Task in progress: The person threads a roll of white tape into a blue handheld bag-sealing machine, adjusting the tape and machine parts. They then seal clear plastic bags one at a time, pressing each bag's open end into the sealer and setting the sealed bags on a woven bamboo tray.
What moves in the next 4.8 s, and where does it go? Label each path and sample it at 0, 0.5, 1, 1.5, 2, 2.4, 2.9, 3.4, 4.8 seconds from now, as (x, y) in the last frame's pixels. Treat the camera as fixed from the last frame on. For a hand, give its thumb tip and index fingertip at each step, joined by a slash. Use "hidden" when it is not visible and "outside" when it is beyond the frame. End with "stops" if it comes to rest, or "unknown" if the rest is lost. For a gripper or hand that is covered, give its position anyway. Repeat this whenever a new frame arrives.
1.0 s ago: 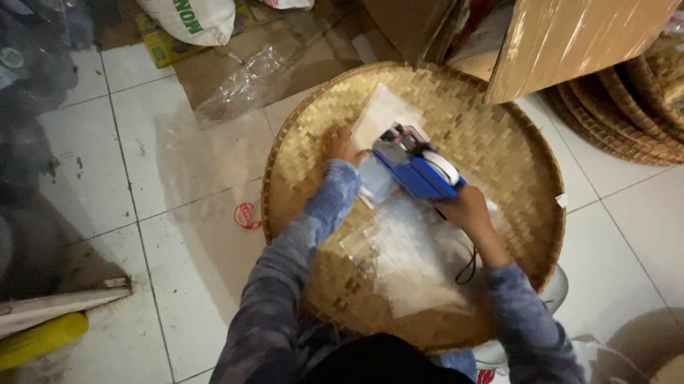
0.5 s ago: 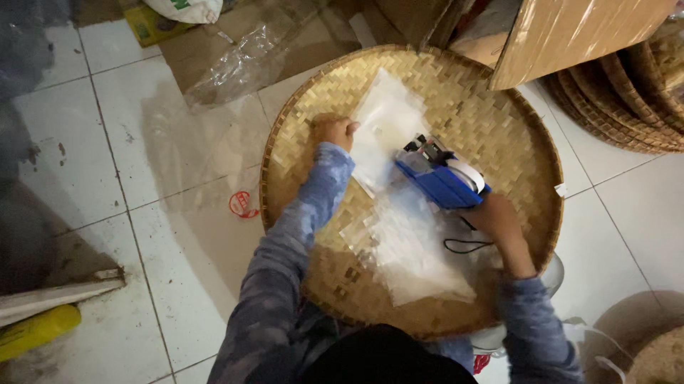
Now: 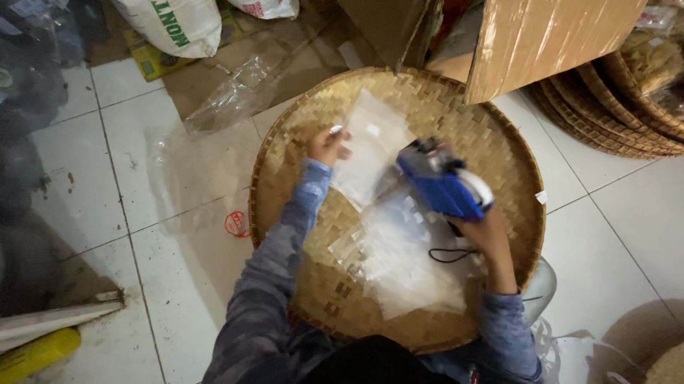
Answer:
blue handheld label gun: (442, 183) (460, 174) (412, 169) (419, 182) (439, 176) (485, 165) (402, 165) (426, 186) (417, 148)
clear plastic bag: (369, 144) (404, 224) (404, 224) (404, 224) (404, 224) hidden hidden hidden hidden
clear plastic bag: hidden (373, 137) (373, 137) (369, 145) (361, 113) (409, 216) (409, 216) (409, 216) hidden
clear plastic bag: hidden hidden hidden hidden hidden (373, 137) (373, 137) (371, 145) (421, 221)
left hand: (347, 129)/(352, 132) (376, 167)/(359, 144) (369, 169)/(343, 138) (349, 143)/(341, 144) (331, 122)/(336, 126) (385, 167)/(367, 143) (364, 163)/(335, 137) (347, 142)/(340, 141) (367, 160)/(333, 126)
right hand: (448, 214)/(464, 197) (454, 210)/(476, 190) (426, 196)/(449, 194) (432, 213)/(454, 212) (446, 207)/(459, 188) (467, 198)/(490, 186) (415, 197)/(438, 194) (439, 219)/(462, 215) (424, 181)/(433, 159)

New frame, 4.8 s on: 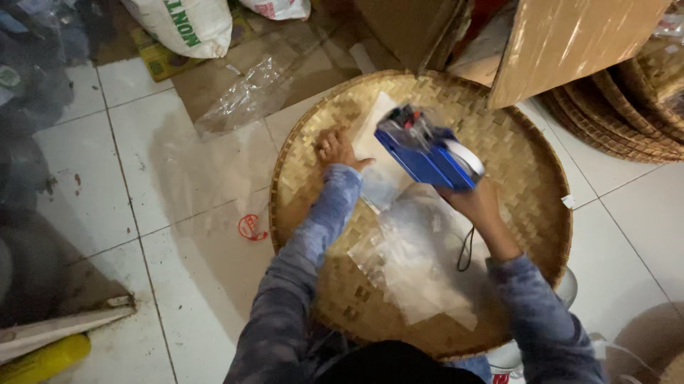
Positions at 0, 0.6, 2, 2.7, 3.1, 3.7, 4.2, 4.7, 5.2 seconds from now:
blue handheld label gun: (427, 151) (450, 178) (515, 168) (452, 172) (417, 157) (434, 175) (464, 159) (524, 151) (455, 156)
clear plastic bag: (376, 147) (386, 148) (428, 226) (428, 226) (428, 226) (428, 226) (428, 226) hidden hidden
clear plastic bag: hidden hidden (376, 147) (376, 147) (376, 147) (381, 146) (378, 125) (431, 211) (427, 224)
left hand: (374, 163)/(340, 129) (362, 143)/(352, 142) (400, 188)/(386, 165) (351, 140)/(346, 138) (359, 138)/(354, 141) (357, 137)/(349, 138) (345, 126)/(346, 124) (412, 196)/(399, 184) (354, 151)/(335, 144)
right hand: (435, 184)/(443, 163) (467, 210)/(487, 197) (503, 195)/(522, 188) (453, 201)/(464, 185) (430, 185)/(436, 171) (451, 206)/(470, 197) (467, 195)/(481, 173) (500, 175)/(529, 167) (452, 186)/(469, 164)

